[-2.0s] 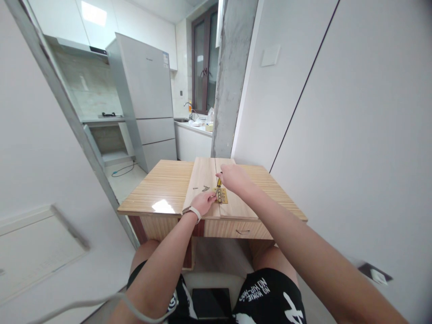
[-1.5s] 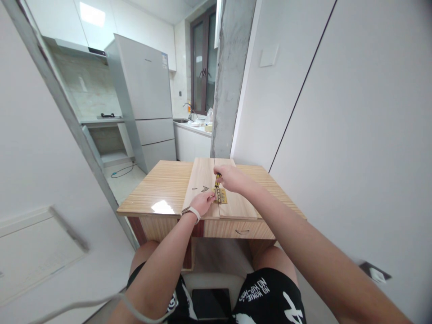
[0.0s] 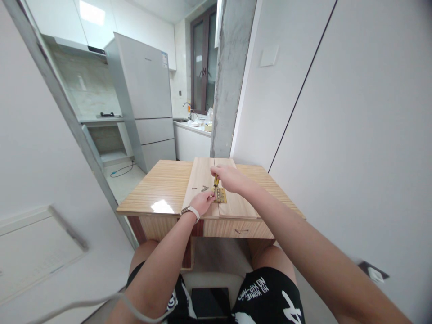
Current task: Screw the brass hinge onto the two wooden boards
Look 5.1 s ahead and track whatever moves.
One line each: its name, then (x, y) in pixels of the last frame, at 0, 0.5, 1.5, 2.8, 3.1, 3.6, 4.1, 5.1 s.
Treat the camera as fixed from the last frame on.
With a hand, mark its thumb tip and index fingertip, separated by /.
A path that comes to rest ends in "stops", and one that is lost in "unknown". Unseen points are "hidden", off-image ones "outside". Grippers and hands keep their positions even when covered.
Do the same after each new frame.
right hand: (219, 177)/(214, 178) (216, 175)/(217, 175) (221, 176)/(216, 178) (214, 176)/(220, 175) (221, 176)/(216, 177) (213, 175)/(219, 175) (216, 178)/(213, 177) (231, 176)/(221, 177)

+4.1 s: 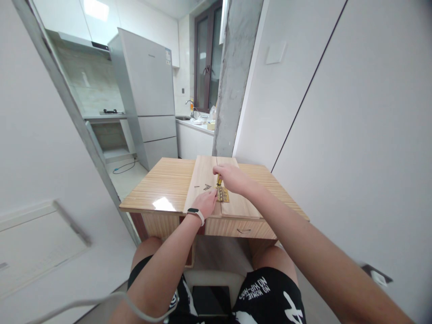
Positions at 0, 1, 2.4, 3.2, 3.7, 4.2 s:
yellow and black screwdriver: (219, 181) (224, 178) (247, 197) (235, 190) (232, 188) hidden
right hand: (220, 177)/(216, 176) (235, 176)/(225, 176) (257, 200)/(251, 195) (238, 185)/(241, 188) (232, 178)/(236, 179) unknown

